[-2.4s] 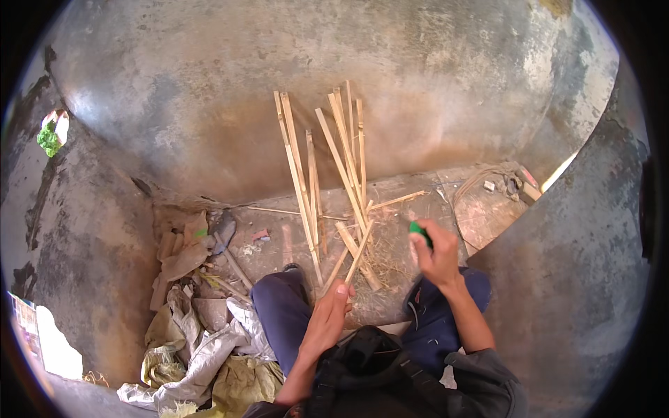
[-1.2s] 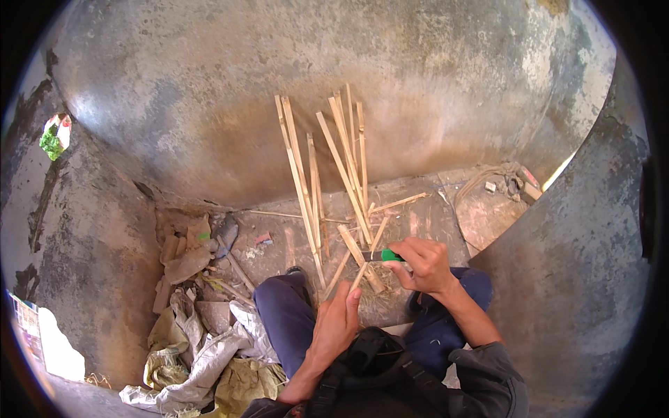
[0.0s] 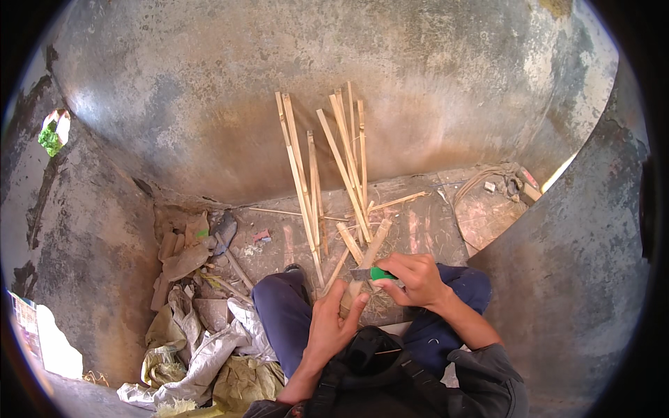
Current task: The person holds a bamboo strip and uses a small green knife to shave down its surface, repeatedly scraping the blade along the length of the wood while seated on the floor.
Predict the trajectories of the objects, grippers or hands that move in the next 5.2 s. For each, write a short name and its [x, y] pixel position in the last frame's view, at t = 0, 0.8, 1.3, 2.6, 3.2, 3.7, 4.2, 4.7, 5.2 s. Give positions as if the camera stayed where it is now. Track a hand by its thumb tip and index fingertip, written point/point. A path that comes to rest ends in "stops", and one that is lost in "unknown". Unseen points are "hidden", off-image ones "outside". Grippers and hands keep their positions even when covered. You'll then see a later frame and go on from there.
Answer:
green utility knife: [380, 274] [385, 262] [414, 246] [394, 250] [410, 247] [377, 270] [382, 262] [461, 164] [401, 202]
left hand: [366, 294]/[352, 297] [364, 294]/[351, 298] [354, 297]/[344, 299] [358, 298]/[352, 303] [341, 290]/[349, 306] [354, 292]/[353, 304] [356, 296]/[353, 307] [346, 303]/[346, 320] [350, 262]/[357, 287]
right hand: [374, 282]/[379, 269] [381, 267]/[386, 253] [404, 252]/[410, 241] [389, 254]/[395, 244] [401, 253]/[406, 242] [371, 278]/[377, 264] [376, 268]/[386, 255] [453, 161]/[457, 163] [383, 205]/[377, 212]

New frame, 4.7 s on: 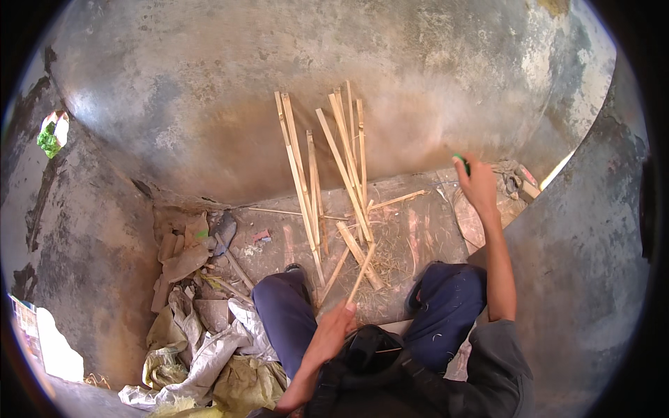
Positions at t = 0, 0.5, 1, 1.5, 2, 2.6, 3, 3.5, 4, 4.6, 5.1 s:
bamboo strip: [350, 299] [349, 295] [353, 285] [352, 280] [354, 277] [346, 270] [345, 271] [342, 272] [340, 277] stops
green utility knife: [461, 162] [402, 200] [415, 186] [417, 180] [416, 189] [384, 224] [378, 227] [381, 220] [400, 197] [380, 220] [376, 225]
left hand: [348, 302]/[349, 318] [352, 260]/[359, 285] [368, 226]/[383, 250] [368, 223]/[382, 241] [370, 242]/[380, 254] [358, 229]/[372, 239] [365, 233]/[366, 243] [364, 234]/[361, 246] [365, 233]/[363, 247] [363, 230]/[362, 235] [365, 237]/[358, 241]
right hand: [453, 159]/[457, 161] [385, 202]/[379, 210] [395, 187]/[391, 194] [398, 181]/[391, 186] [390, 194]/[386, 191] [380, 231]/[382, 220] [375, 235]/[379, 223] [375, 229]/[381, 218] [398, 198]/[403, 190] [378, 226]/[382, 216] [372, 233]/[377, 221]

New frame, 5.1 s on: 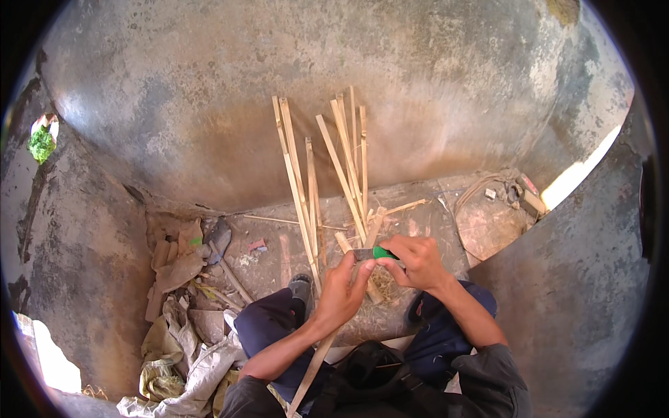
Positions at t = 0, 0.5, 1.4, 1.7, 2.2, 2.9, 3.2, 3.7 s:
bamboo strip: [343, 308] [345, 335] [340, 311] [341, 311] [340, 310] [344, 315] [348, 313] [352, 312]
green utility knife: [383, 253] [463, 172] [379, 256] [381, 254] [428, 209] [410, 228] [416, 225] [419, 226]
left hand: [371, 264]/[363, 267] [382, 284]/[376, 290] [367, 266]/[368, 275] [368, 266]/[370, 276] [361, 262]/[363, 286] [363, 248]/[369, 288] [364, 270]/[382, 285] [362, 308]/[379, 301]
right hand: [379, 261]/[384, 249] [452, 180]/[453, 178] [373, 264]/[379, 251] [378, 258]/[383, 247] [421, 209]/[419, 207] [389, 235]/[385, 230] [394, 232]/[390, 228] [396, 231]/[393, 227]

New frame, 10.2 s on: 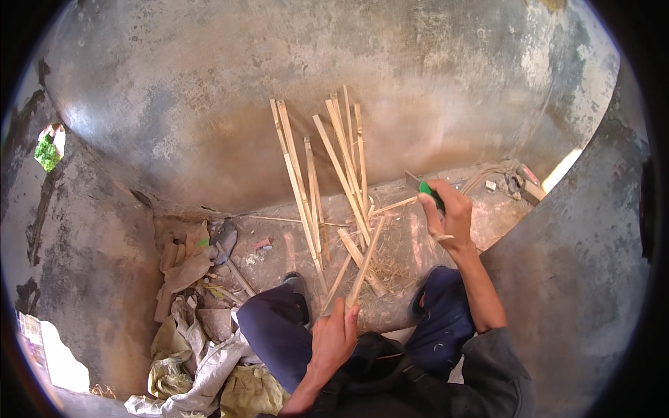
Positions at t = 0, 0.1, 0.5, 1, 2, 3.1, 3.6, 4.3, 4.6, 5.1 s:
bamboo strip: [350, 304] [342, 296] [347, 291] [351, 308] [344, 301] [350, 301] [352, 307] [346, 295] [344, 296] [335, 293]
green utility knife: [429, 191] [415, 215] [374, 266] [431, 187] [415, 202] [414, 212] [406, 223] [411, 206] [390, 239] [390, 216]
left hand: [354, 306]/[345, 307] [351, 298]/[341, 300] [359, 295]/[342, 298] [361, 311]/[343, 313] [358, 303]/[341, 305] [357, 307]/[350, 314] [352, 273]/[378, 293] [365, 232]/[364, 255] [363, 235]/[367, 253] [348, 235]/[356, 251]
right hand: [420, 193]/[422, 190] [406, 220]/[408, 213] [369, 274]/[374, 260] [422, 188]/[426, 186] [405, 209]/[411, 204] [405, 215]/[408, 210] [384, 234]/[378, 229] [410, 197]/[407, 201] [384, 218]/[381, 231] [389, 220]/[389, 225]

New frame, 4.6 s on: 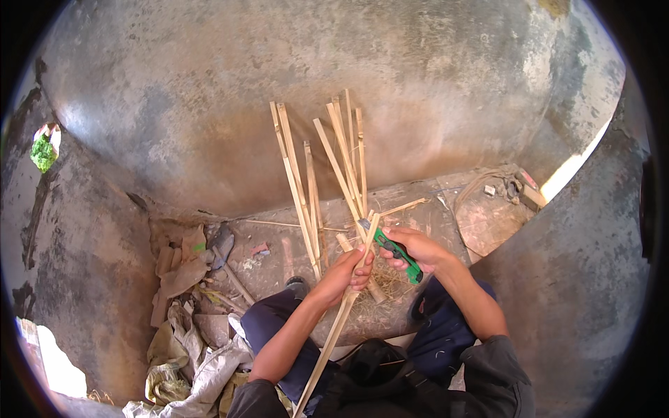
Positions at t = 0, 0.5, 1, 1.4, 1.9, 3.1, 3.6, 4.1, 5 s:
bamboo strip: [345, 306] [336, 304] [341, 304] [341, 304] [336, 304] [334, 311] [333, 317] [335, 311] [343, 321]
green utility knife: [391, 248] [391, 225] [373, 252] [372, 253] [368, 254] [388, 226] [435, 190] [372, 253] [461, 181]
left hand: [364, 244]/[368, 263] [348, 245]/[356, 260] [349, 252]/[363, 268] [357, 258]/[366, 268] [355, 257]/[359, 270] [355, 257]/[360, 271] [350, 259]/[358, 274] [357, 259]/[358, 268] [373, 274]/[370, 279]
right hand: [385, 226]/[382, 239] [391, 229]/[390, 234] [370, 260]/[373, 248] [369, 262]/[373, 251] [365, 261]/[369, 252] [384, 232]/[389, 223] [429, 191]/[431, 191] [368, 260]/[371, 251] [455, 183]/[456, 182]

